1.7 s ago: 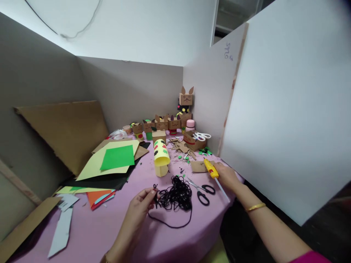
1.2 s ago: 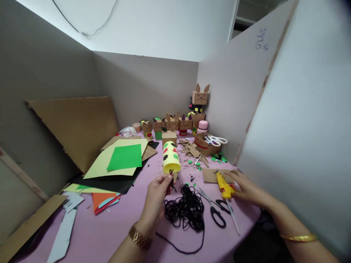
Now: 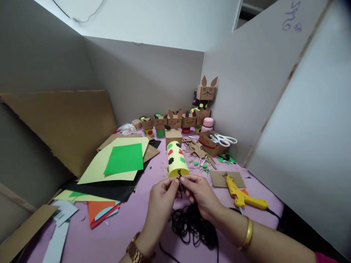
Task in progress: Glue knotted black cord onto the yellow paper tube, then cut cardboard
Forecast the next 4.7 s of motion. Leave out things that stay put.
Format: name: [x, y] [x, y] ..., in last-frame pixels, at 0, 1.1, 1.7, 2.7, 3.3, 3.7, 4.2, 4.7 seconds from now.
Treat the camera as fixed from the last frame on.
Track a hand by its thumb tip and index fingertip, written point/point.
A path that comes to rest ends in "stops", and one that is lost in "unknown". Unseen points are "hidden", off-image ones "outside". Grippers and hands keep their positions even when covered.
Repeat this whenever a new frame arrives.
left hand: [181, 180]/[185, 183] [172, 173]/[174, 169] [171, 175]/[174, 170] [172, 175]/[174, 170] [172, 176]/[175, 169] [172, 175]/[178, 165] [175, 174]/[181, 166] [175, 174]/[181, 168]
right hand: [180, 178]/[177, 181] [178, 171]/[179, 176] [179, 172]/[180, 173] [180, 174]/[181, 171] stops

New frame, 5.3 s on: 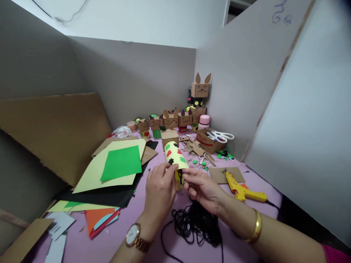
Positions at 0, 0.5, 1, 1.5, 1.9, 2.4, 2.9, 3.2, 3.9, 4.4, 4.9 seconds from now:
yellow hot glue gun: [236, 188] [236, 188] [236, 188] [236, 188] [236, 188] [238, 185] [240, 186] [242, 187] [201, 208] [205, 215] [205, 205]
short knotted black cord: [180, 176] [183, 178] [185, 187] [188, 198] [180, 196] [170, 188] [178, 179] [178, 181] [163, 189] [175, 192] [173, 193]
left hand: [173, 175]/[178, 167] [172, 179]/[176, 169] [183, 190]/[185, 190] [193, 197]/[196, 202] [185, 196]/[185, 204] [172, 186]/[172, 187] [178, 175]/[180, 169] [177, 177]/[179, 171] [165, 185]/[163, 187] [178, 193]/[180, 192] [175, 194]/[177, 193]
right hand: [181, 176]/[180, 174] [183, 177]/[182, 178] [183, 191]/[184, 197] [190, 195]/[189, 197] [227, 182]/[221, 177] [248, 195]/[239, 185] [251, 198]/[241, 186] [252, 198]/[243, 183] [213, 206]/[202, 199] [221, 212]/[206, 201] [222, 207]/[208, 199]

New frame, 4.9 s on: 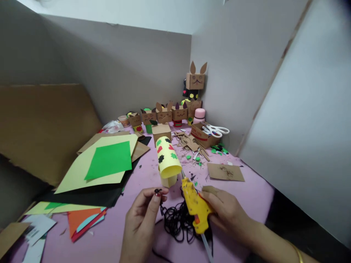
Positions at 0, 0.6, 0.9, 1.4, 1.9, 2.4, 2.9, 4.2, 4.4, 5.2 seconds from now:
yellow hot glue gun: [195, 205] [199, 199] [185, 205] [183, 199] stops
short knotted black cord: [159, 194] [180, 217] [152, 190] [158, 176] [160, 173] stops
left hand: [161, 196]/[164, 194] [185, 217]/[184, 222] [155, 189]/[155, 190] [162, 176]/[166, 174] [165, 174]/[169, 171] [165, 175]/[170, 172] [167, 174]/[171, 172] [163, 173]/[167, 170] stops
right hand: [212, 207]/[198, 199] [215, 211]/[200, 194] [203, 205]/[189, 196] [195, 198]/[187, 192] [196, 195]/[188, 190] [196, 195]/[188, 190] [196, 195]/[188, 191] [199, 196]/[191, 190] [198, 197]/[190, 191] [196, 196]/[190, 194]

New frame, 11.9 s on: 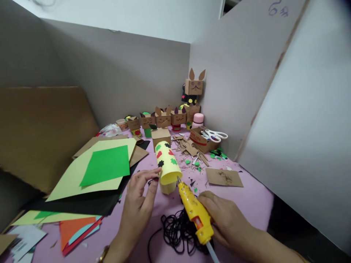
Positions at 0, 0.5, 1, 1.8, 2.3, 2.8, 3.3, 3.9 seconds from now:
yellow hot glue gun: [195, 210] [186, 209] [186, 208] [186, 206] [186, 206] [185, 202] [188, 208] [217, 181]
short knotted black cord: [153, 180] [158, 179] [159, 179] [160, 179] [158, 177] [158, 178] [158, 179] [171, 194]
left hand: [156, 181]/[160, 178] [162, 180]/[165, 178] [163, 180]/[168, 177] [163, 180]/[168, 177] [161, 178]/[165, 175] [161, 179]/[166, 176] [162, 179]/[166, 176] [172, 189]/[173, 187]
right hand: [204, 220]/[195, 209] [196, 204]/[189, 203] [195, 202]/[191, 202] [196, 203]/[191, 200] [200, 203]/[192, 199] [199, 199]/[191, 195] [201, 203]/[192, 198] [225, 186]/[220, 180]

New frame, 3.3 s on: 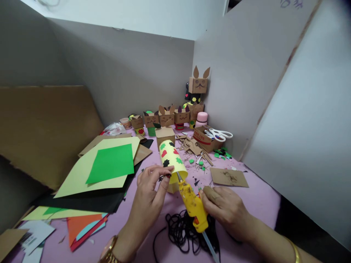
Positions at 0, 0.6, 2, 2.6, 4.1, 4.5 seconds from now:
yellow hot glue gun: [194, 207] [222, 180] [224, 191] stops
short knotted black cord: [164, 178] [176, 193] [180, 196] [179, 180] stops
left hand: [168, 178]/[172, 175] [178, 188]/[178, 186] [182, 192]/[181, 187] [164, 187]/[162, 188] [167, 182]/[177, 169] [167, 182]/[177, 172]
right hand: [207, 202]/[198, 197] [230, 185]/[225, 180] [183, 194]/[183, 197] [177, 176]/[182, 180] [179, 173]/[179, 174] [178, 173]/[177, 174]

